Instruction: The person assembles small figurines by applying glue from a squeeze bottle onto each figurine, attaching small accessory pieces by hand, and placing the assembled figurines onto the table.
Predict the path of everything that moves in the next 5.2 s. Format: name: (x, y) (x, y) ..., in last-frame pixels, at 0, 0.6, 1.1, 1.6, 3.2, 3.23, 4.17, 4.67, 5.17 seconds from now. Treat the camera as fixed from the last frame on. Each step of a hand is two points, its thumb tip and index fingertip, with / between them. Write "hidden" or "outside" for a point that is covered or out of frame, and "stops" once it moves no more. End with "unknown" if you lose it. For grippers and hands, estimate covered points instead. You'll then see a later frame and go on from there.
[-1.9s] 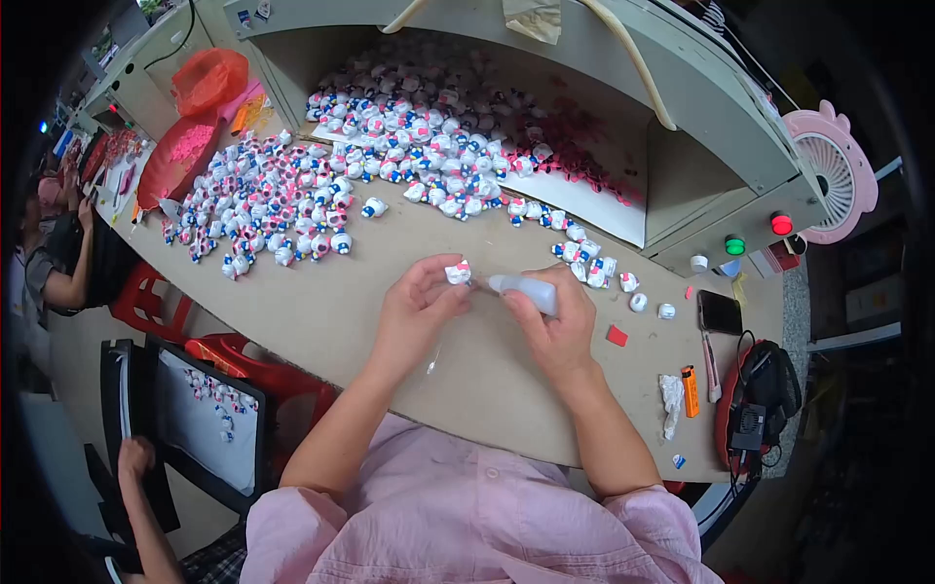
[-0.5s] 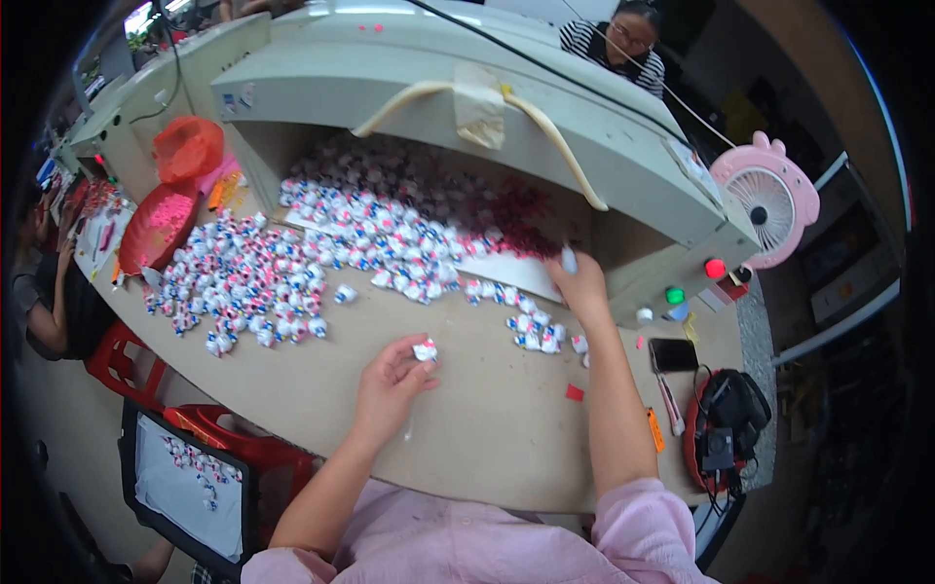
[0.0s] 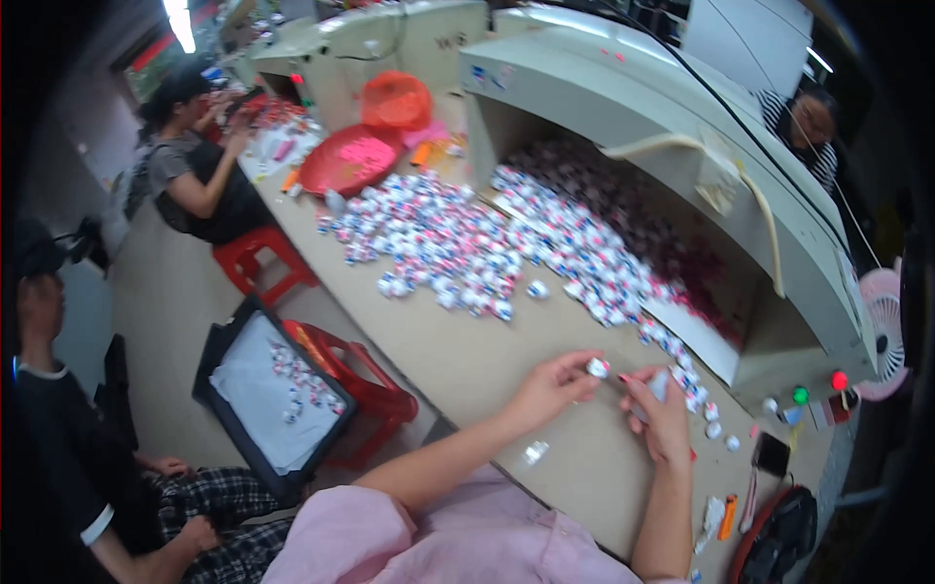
translucent glue squeeze bottle: (656, 390) (629, 386) (626, 391) (619, 387) (647, 362) (648, 359) (649, 409) stops
white cat figurine: (598, 368) (591, 372) (590, 375) (581, 378) hidden hidden (517, 309) stops
tiny pink toy sunglasses: (622, 378) (590, 378) (594, 380) hidden hidden hidden hidden hidden hidden
left hand: (594, 382)/(599, 355) (587, 386)/(591, 359) (582, 383)/(588, 365) (571, 381)/(580, 368) (577, 302)/(587, 285) (577, 305)/(585, 288) (590, 390)/(595, 364) stops
right hand: (632, 382)/(632, 379) (602, 383)/(604, 380) (599, 385)/(605, 379) (586, 390)/(595, 381) (630, 365)/(642, 356) (633, 364)/(644, 354) (636, 405)/(651, 400) (616, 408)/(642, 398) (614, 408)/(641, 397)

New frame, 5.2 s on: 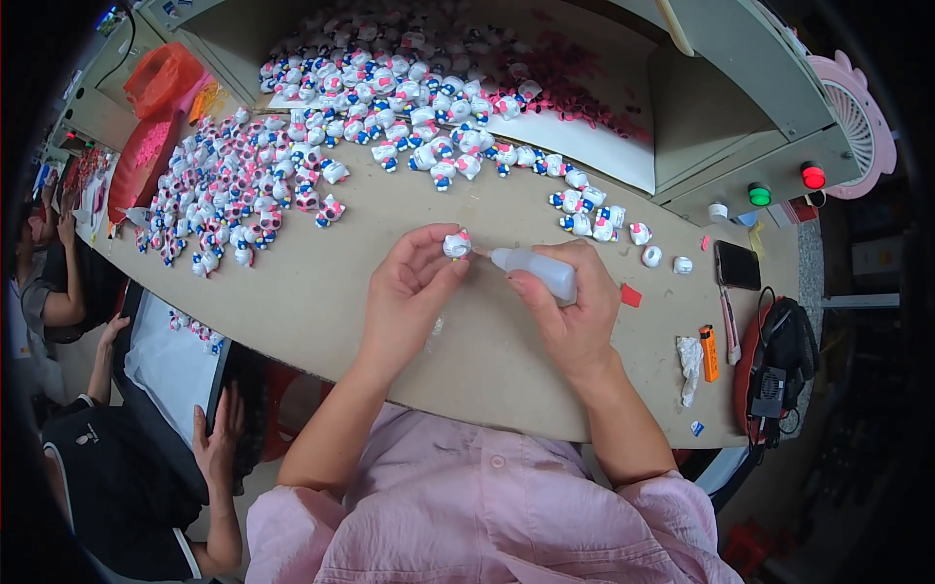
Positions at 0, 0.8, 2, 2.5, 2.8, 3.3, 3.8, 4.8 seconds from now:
translucent glue squeeze bottle: (539, 272) (543, 270) (613, 153) (590, 143) (559, 253) (527, 257) (524, 265) (556, 224)
white cat figurine: (457, 244) (454, 240) (442, 236) (441, 240) (463, 237) (468, 250) (471, 261) hidden
tiny pink toy sunglasses: hidden hidden hidden (554, 136) (502, 242) (471, 258) hidden hidden
left hand: (461, 265)/(454, 230) (455, 257)/(449, 224) (443, 254)/(439, 216) (444, 257)/(443, 219) (456, 260)/(453, 222) (463, 271)/(462, 234) (456, 272)/(463, 244) (399, 175)/(398, 149)
right hand: (499, 283)/(531, 256) (505, 282)/(539, 256) (583, 146)/(596, 142) (563, 151)/(573, 154) (516, 252)/(515, 247) (484, 263)/(494, 261) (476, 275)/(485, 253) (540, 237)/(546, 230)

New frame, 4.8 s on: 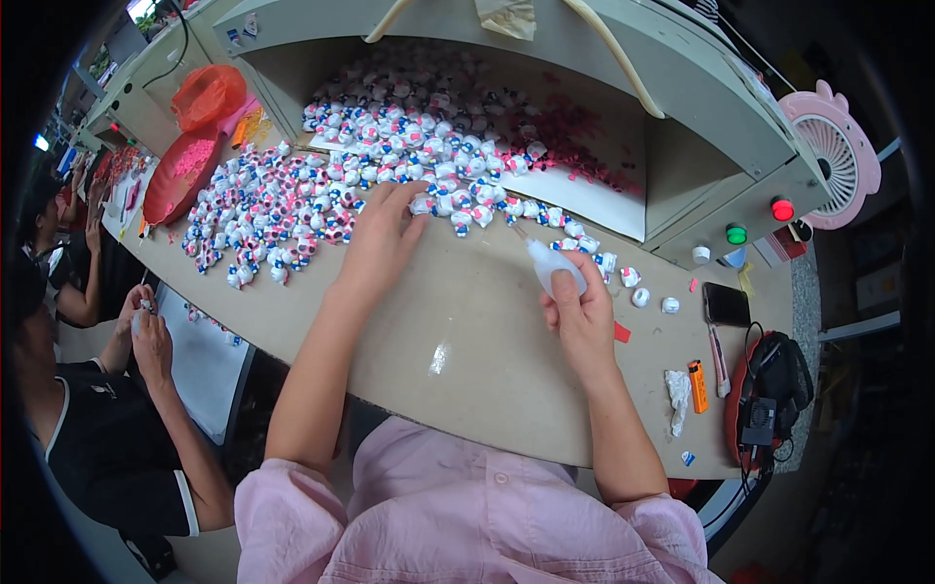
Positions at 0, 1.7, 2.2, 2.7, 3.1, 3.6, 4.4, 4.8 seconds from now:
translucent glue squeeze bottle: (554, 267) (531, 301) (528, 301) (564, 250) (582, 177) (559, 278) (525, 293) (516, 299)
white cat figurine: (419, 204) (460, 283) (459, 283) (453, 280) (459, 280) (464, 277) (477, 291) (474, 293)
tiny pink toy sunglasses: hidden hidden hidden hidden hidden (522, 264) (477, 296) hidden
left hand: (424, 220)/(424, 197) (463, 300)/(460, 269) (462, 300)/(460, 271) (458, 295)/(454, 266) (463, 296)/(462, 263) (465, 294)/(461, 261) (470, 305)/(473, 272) (464, 301)/(470, 280)
right hand: (540, 278)/(545, 272) (503, 309)/(528, 289) (499, 311)/(527, 289) (542, 256)/(561, 243) (578, 181)/(583, 164) (527, 272)/(523, 268) (488, 302)/(504, 289) (478, 306)/(487, 285)

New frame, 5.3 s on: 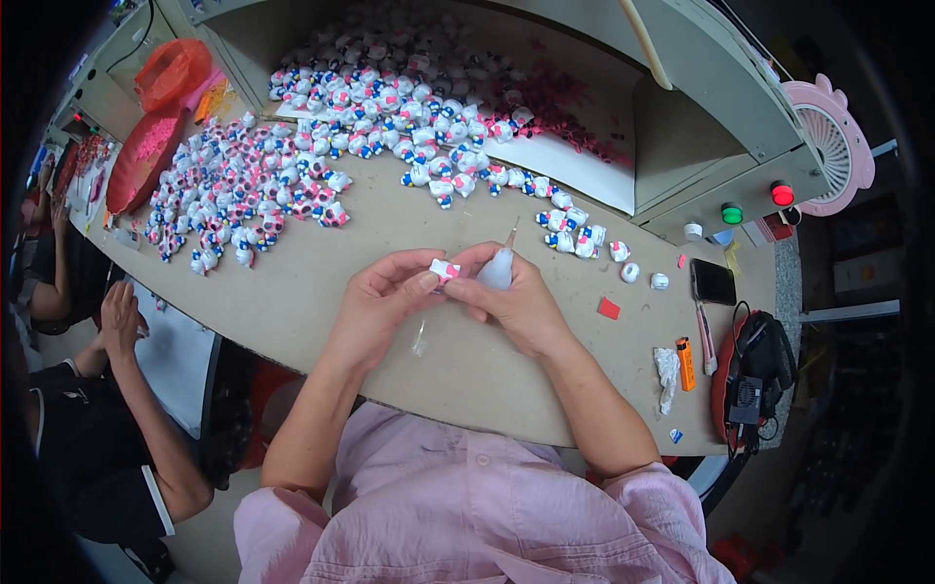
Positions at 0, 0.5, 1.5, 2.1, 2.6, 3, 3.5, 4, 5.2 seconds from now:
translucent glue squeeze bottle: (495, 272) (511, 256) (510, 276) (515, 276) (515, 274) (513, 275) (603, 140) (559, 216) (505, 265)
white cat figurine: hidden (421, 175) (437, 254) (437, 253) (436, 254) (434, 252) (437, 252) (439, 250) (452, 265)
tiny pink toy sunglasses: hidden hidden hidden hidden hidden hidden hidden (515, 208) (458, 272)
left hand: (423, 272)/(430, 251) (413, 189)/(422, 162) (442, 275)/(435, 239) (440, 272)/(432, 240) (439, 273)/(432, 242) (440, 270)/(431, 239) (441, 269)/(433, 240) (439, 268)/(434, 237) (444, 278)/(447, 248)
right hand: (454, 281)/(459, 265) (488, 270)/(501, 243) (476, 287)/(506, 262) (480, 288)/(508, 264) (480, 285)/(510, 261) (484, 284)/(511, 263) (588, 143)/(603, 139) (525, 212)/(524, 204) (466, 274)/(476, 267)

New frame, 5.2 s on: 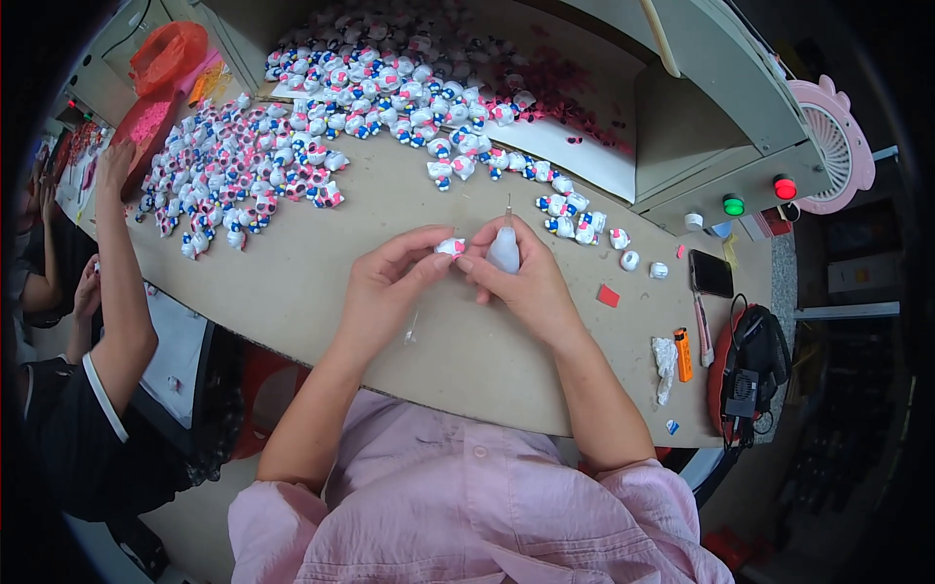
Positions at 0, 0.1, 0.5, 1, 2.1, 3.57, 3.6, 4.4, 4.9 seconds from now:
translucent glue squeeze bottle: (504, 250) (502, 251) (493, 248) (523, 243) (534, 230) (542, 234) (541, 234) (509, 263) (495, 263)
white cat figurine: hidden hidden hidden hidden hidden (397, 234) (400, 234) (408, 245) (417, 248)
left hand: (442, 262)/(445, 232) (441, 261)/(446, 234) (428, 260)/(437, 235) (355, 190)/(349, 158) (369, 160)/(365, 141) (407, 238)/(420, 215) (405, 240)/(417, 216) (421, 265)/(407, 219) (426, 271)/(418, 230)
right hand: (464, 258)/(474, 251) (462, 260)/(469, 249) (451, 264)/(451, 248) (500, 224)/(492, 219) (502, 229)/(523, 205) (570, 217)/(545, 223) (564, 219)/(543, 227) (483, 264)/(508, 246) (463, 278)/(492, 248)

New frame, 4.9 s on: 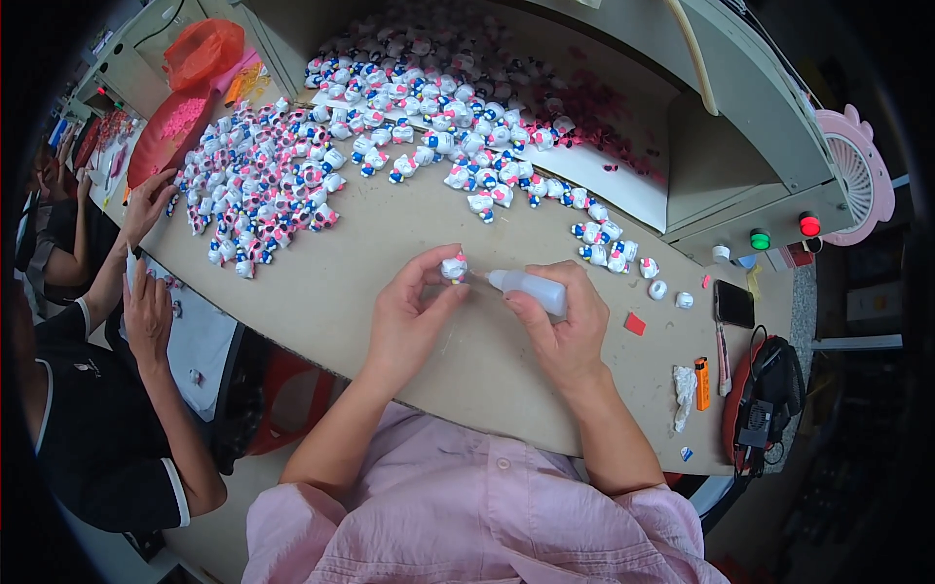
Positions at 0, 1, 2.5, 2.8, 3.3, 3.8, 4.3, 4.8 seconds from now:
translucent glue squeeze bottle: (532, 289) (531, 292) (588, 217) (523, 275) (523, 276) (513, 275) (530, 258) (588, 247)
tiny pink toy sunglasses: hidden hidden (534, 212) (468, 277) hidden hidden hidden hidden
left hand: (462, 291)/(456, 249) (461, 290)/(455, 253) (460, 285)/(455, 244) (463, 289)/(459, 250) (462, 287)/(463, 258) (450, 287)/(460, 265) (377, 183)/(380, 155) (429, 201)/(433, 177)
right hand: (500, 301)/(530, 274) (499, 303)/(530, 278) (557, 216)/(556, 217) (483, 283)/(487, 280) (481, 285)/(493, 276) (469, 295)/(476, 279) (511, 264)/(521, 248) (590, 240)/(573, 241)

